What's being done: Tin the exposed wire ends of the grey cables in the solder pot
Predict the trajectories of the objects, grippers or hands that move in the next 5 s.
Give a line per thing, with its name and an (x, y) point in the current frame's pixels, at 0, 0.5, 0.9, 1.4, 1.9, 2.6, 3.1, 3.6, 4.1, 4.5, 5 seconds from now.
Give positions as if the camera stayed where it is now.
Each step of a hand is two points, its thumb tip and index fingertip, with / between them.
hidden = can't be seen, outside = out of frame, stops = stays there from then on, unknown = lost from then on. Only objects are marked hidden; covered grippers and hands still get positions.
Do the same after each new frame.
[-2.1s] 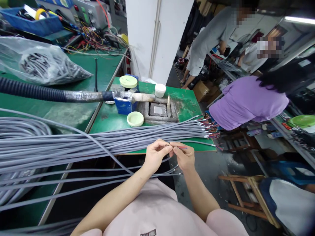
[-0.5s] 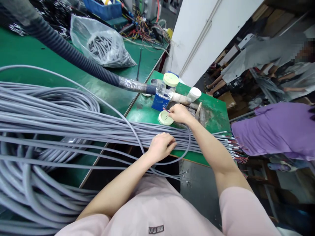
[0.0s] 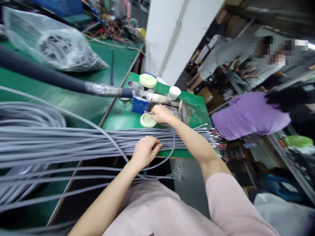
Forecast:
grey cable with stripped wire ends: (166, 159) (173, 150) (172, 148) (173, 149) (172, 149) (175, 169) (176, 174) (175, 177) (183, 183) (185, 187) (177, 187)
left hand: (161, 144)/(160, 145) (162, 145)/(160, 145) (162, 144)/(160, 145) (162, 144)/(160, 145) (161, 143)/(160, 145) (176, 151)/(174, 144) (177, 155)/(179, 154) unknown
right hand: (154, 116)/(154, 117) (179, 109)/(181, 112) (177, 110)/(177, 112) (175, 112)/(175, 112) (175, 112)/(175, 113) (177, 145)/(178, 151) (180, 153)/(177, 146) (180, 156)/(178, 145) (184, 157)/(185, 163) (186, 160)/(182, 162) (177, 154)/(181, 154)

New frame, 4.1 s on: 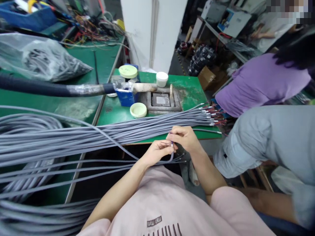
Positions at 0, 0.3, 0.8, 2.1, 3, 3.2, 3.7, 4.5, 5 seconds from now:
grey cable with stripped wire ends: (170, 159) (173, 163) (168, 165) (161, 155) (183, 134) (168, 133) (162, 129) (163, 125) (166, 120)
left hand: (174, 149)/(176, 150) (170, 154)/(171, 153) (164, 149)/(162, 150) (162, 140)/(163, 140) (169, 151)/(172, 144) (160, 141)/(162, 132) stops
right hand: (167, 135)/(171, 141) (168, 138)/(168, 141) (163, 135)/(167, 134) (168, 133)/(165, 134) (201, 84)/(197, 74) (163, 85)/(158, 83) (139, 92)/(139, 95) (147, 86)/(146, 88) (165, 85)/(164, 88)

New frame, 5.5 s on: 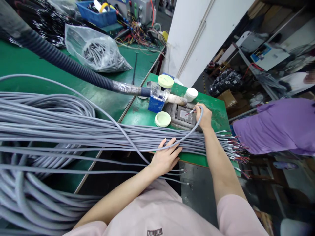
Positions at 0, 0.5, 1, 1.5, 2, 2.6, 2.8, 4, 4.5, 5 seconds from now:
grey cable with stripped wire ends: (187, 136) (197, 159) (193, 165) (193, 165) (186, 163) (184, 163) (184, 164) (205, 155) hidden hidden
grey cable with stripped wire ends: hidden hidden hidden hidden hidden hidden hidden (176, 175) (211, 169) (187, 201)
left hand: (178, 157)/(182, 148) (198, 193)/(203, 181) (192, 169)/(194, 161) (190, 176)/(191, 164) (190, 160)/(188, 160) (186, 155)/(181, 162) (186, 154)/(180, 162) (188, 155)/(188, 155) (195, 168)/(196, 169) (185, 149)/(182, 151)
right hand: (196, 105)/(194, 107) (211, 134)/(213, 124) unknown

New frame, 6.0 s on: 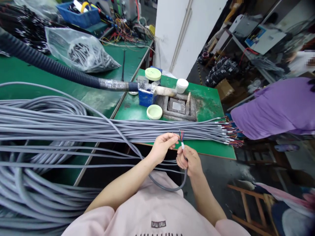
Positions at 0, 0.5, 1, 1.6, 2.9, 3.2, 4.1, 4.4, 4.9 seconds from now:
grey cable with stripped wire ends: (170, 189) (171, 191) (174, 190) (191, 179) (178, 160) (177, 155) (179, 151) (185, 149) (183, 148)
left hand: (179, 137)/(178, 139) (185, 139)/(185, 139) (184, 137)/(180, 138) (182, 144)/(180, 144) (169, 135)/(168, 136) (162, 136)/(163, 137) stops
right hand: (184, 148)/(179, 153) (185, 151)/(179, 157) (186, 149)/(181, 154) (185, 145)/(181, 147) (170, 114)/(176, 123) (159, 107)/(162, 112) (162, 106)/(165, 109) (181, 102)/(183, 106) (182, 103)/(183, 105)

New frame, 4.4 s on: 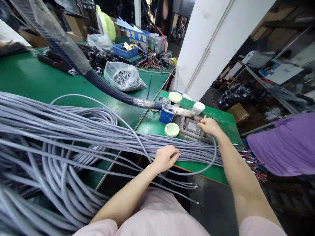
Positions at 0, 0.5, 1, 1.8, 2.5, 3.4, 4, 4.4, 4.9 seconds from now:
grey cable with stripped wire ends: (199, 172) (196, 170) (198, 170) (192, 174) (197, 172) (198, 172) (200, 190) (205, 199) (205, 173)
left hand: (179, 154)/(179, 155) (179, 154)/(179, 155) (179, 154)/(179, 156) (179, 154)/(179, 155) (179, 154)/(179, 155) (179, 153)/(179, 155) (192, 163)/(190, 156) (196, 164)/(190, 163) unknown
right hand: (199, 124)/(200, 128) (199, 124)/(199, 126) (197, 126)/(198, 127) (178, 124)/(179, 128) (184, 124)/(185, 127) (198, 126)/(199, 128) (198, 159)/(196, 165) (198, 167)/(194, 166) (207, 175)/(202, 160)

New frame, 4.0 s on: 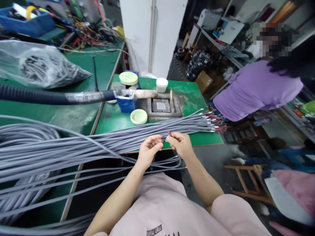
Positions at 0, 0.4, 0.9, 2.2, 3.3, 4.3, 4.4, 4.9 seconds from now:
grey cable with stripped wire ends: (175, 164) (181, 169) (176, 147) (175, 178) (170, 173) (189, 161) (184, 152) (165, 147)
left hand: (163, 143)/(161, 137) (167, 143)/(162, 144) unknown
right hand: (167, 137)/(167, 143) (168, 145)/(166, 145) (178, 148)/(172, 137) (186, 133)/(184, 137) (168, 141)/(165, 145) (179, 113)/(174, 107) (175, 101)/(170, 98) (139, 98)/(139, 99)

